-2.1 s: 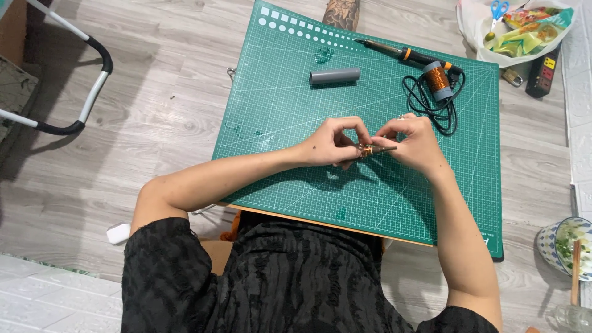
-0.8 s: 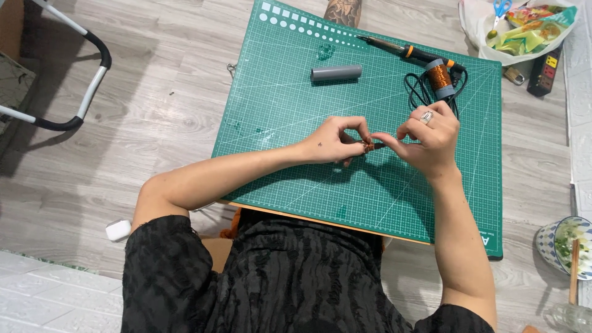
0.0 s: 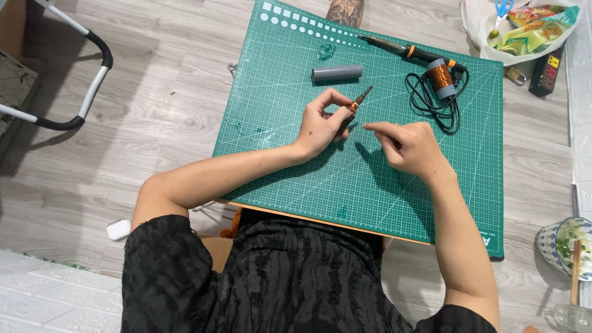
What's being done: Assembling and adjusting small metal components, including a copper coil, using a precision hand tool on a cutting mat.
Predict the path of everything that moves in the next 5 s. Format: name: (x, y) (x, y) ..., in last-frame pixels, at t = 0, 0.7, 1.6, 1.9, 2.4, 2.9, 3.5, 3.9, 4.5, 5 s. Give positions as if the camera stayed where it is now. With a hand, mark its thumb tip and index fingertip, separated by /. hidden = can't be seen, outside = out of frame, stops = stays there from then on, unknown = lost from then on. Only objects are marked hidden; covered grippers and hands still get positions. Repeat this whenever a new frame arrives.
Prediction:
precision screwdriver wound with copper wire: (352, 109) (367, 152) (365, 141) (356, 114) (356, 112) (362, 136) (364, 160) (366, 158) (359, 137) (354, 113)
left hand: (345, 111)/(352, 106) (359, 149)/(372, 135) (361, 139)/(369, 137) (350, 115)/(355, 112) (348, 114)/(355, 108) (356, 134)/(366, 127) (362, 165)/(371, 139) (365, 165)/(369, 153) (366, 141)/(367, 135) (358, 115)/(362, 110)
right hand: (384, 129)/(369, 127) (377, 125)/(383, 127) (378, 131)/(390, 138) (378, 128)/(369, 125) (380, 124)/(364, 123) (378, 128)/(376, 129) (378, 127)/(382, 130) (378, 129)/(384, 134) (382, 131)/(390, 133) (377, 125)/(383, 127)

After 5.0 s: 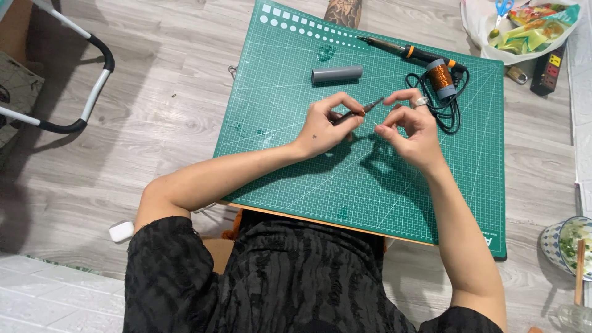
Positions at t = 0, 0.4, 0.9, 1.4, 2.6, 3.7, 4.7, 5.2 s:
precision screwdriver wound with copper wire: (354, 114) (352, 109) (364, 156) (360, 160) (358, 113) (324, 106) (319, 104) (316, 102)
left hand: (358, 116)/(361, 111) (352, 110)/(354, 102) (362, 159)/(368, 153) (361, 172)/(366, 141) (362, 119)/(363, 118) (315, 82)/(325, 85) (307, 83)/(315, 84) (303, 81)/(313, 82)
right hand: (377, 125)/(383, 127) (370, 130)/(365, 126) (372, 142)/(376, 104) (370, 143)/(377, 107) (377, 117)/(383, 107) (349, 153)/(344, 156) (363, 139)/(359, 135) (390, 122)/(389, 107)

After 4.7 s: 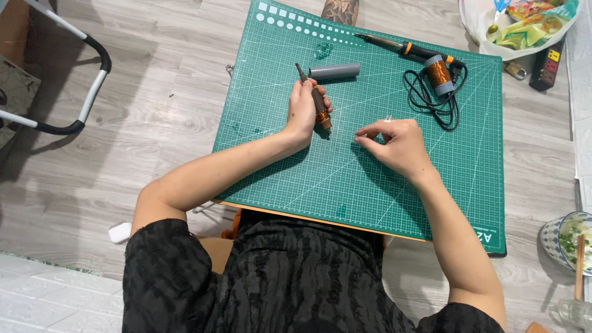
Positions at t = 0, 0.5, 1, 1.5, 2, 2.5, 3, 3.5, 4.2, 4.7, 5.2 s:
precision screwdriver wound with copper wire: (318, 103) (316, 101) (307, 96) (306, 91) (308, 93) (317, 102) (312, 98) (306, 90) (315, 98) (315, 97) (308, 95)
left hand: (306, 82)/(314, 83) (303, 80)/(312, 81) (293, 73)/(301, 72) (294, 67)/(302, 66) (296, 74)/(304, 73) (307, 83)/(314, 83) (300, 79)/(309, 79) (293, 71)/(299, 69) (302, 79)/(310, 79) (302, 77)/(309, 77) (296, 76)/(304, 74)
right hand: (362, 138)/(358, 134) (390, 121)/(389, 106) (432, 91)/(426, 88) (430, 102)/(429, 96) (404, 103)/(435, 72) (348, 134)/(342, 125) (368, 138)/(348, 147) (396, 129)/(379, 133) (344, 142)/(337, 144) (349, 141)/(339, 143) (424, 109)/(403, 103)

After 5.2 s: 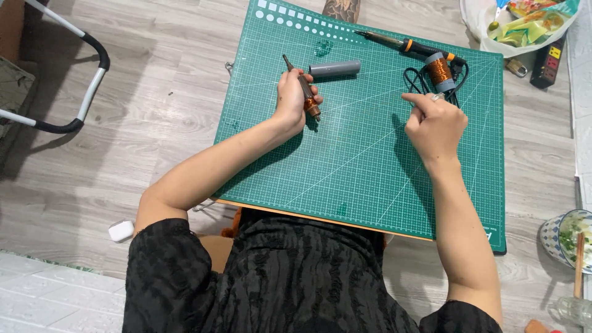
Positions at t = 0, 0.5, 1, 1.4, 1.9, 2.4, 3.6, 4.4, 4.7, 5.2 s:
precision screwdriver wound with copper wire: (306, 92) (299, 88) (311, 93) (310, 92) (299, 83) (307, 92) (313, 96) (332, 98) (340, 96) (358, 115)
left hand: (294, 72)/(302, 71) (293, 67)/(298, 65) (316, 78)/(320, 83) (314, 76)/(319, 81) (300, 65)/(306, 66) (311, 76)/(316, 79) (319, 79)/(322, 89) (334, 91)/(340, 103) (339, 95)/(346, 104) (358, 115)/(365, 118)
right hand: (424, 105)/(402, 99) (450, 106)/(440, 89) (479, 101)/(472, 84) (489, 92)/(490, 81) (566, 88)/(571, 70) (586, 89)/(567, 91) (555, 98)/(566, 71) (356, 115)/(355, 104) (363, 116)/(352, 112) (373, 125)/(364, 123)

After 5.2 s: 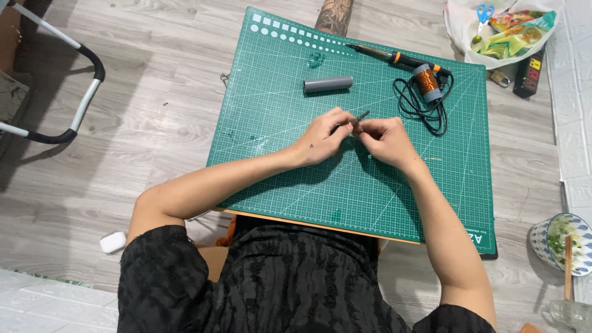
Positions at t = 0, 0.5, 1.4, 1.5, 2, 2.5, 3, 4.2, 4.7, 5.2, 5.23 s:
precision screwdriver wound with copper wire: (350, 125) (357, 149) (351, 133) (348, 129) (345, 123) (356, 133) (359, 156) (349, 123) (360, 156) (356, 139) (354, 136)
left hand: (349, 125)/(356, 128) (352, 145)/(360, 128) (348, 125)/(355, 126) (344, 119)/(351, 119) (339, 115)/(347, 113) (352, 131)/(357, 126) (354, 159)/(362, 127) (347, 124)/(350, 118) (355, 156)/(360, 133) (356, 141)/(362, 135) (354, 137)/(360, 131)
right hand: (363, 134)/(355, 132) (372, 117)/(371, 119) (376, 117)/(374, 118) (380, 116)/(372, 118) (369, 125)/(361, 126) (372, 133)/(361, 126) (374, 116)/(375, 121) (374, 121)/(363, 128) (372, 125)/(368, 127) stops

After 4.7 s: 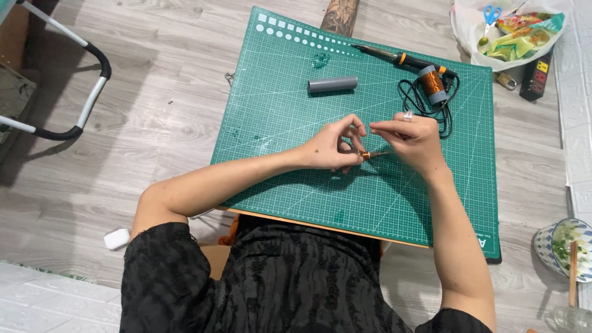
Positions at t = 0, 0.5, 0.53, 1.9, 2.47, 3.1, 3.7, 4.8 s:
precision screwdriver wound with copper wire: (363, 156) (359, 140) (358, 136) (361, 156) (352, 126) (349, 120) (352, 124) (357, 151)
left hand: (358, 156)/(364, 134) (359, 141)/(365, 136) (357, 137)/(363, 132) (355, 156)/(365, 130) (350, 125)/(354, 122) (347, 121)/(349, 116) (352, 127)/(353, 120) (352, 148)/(364, 122)

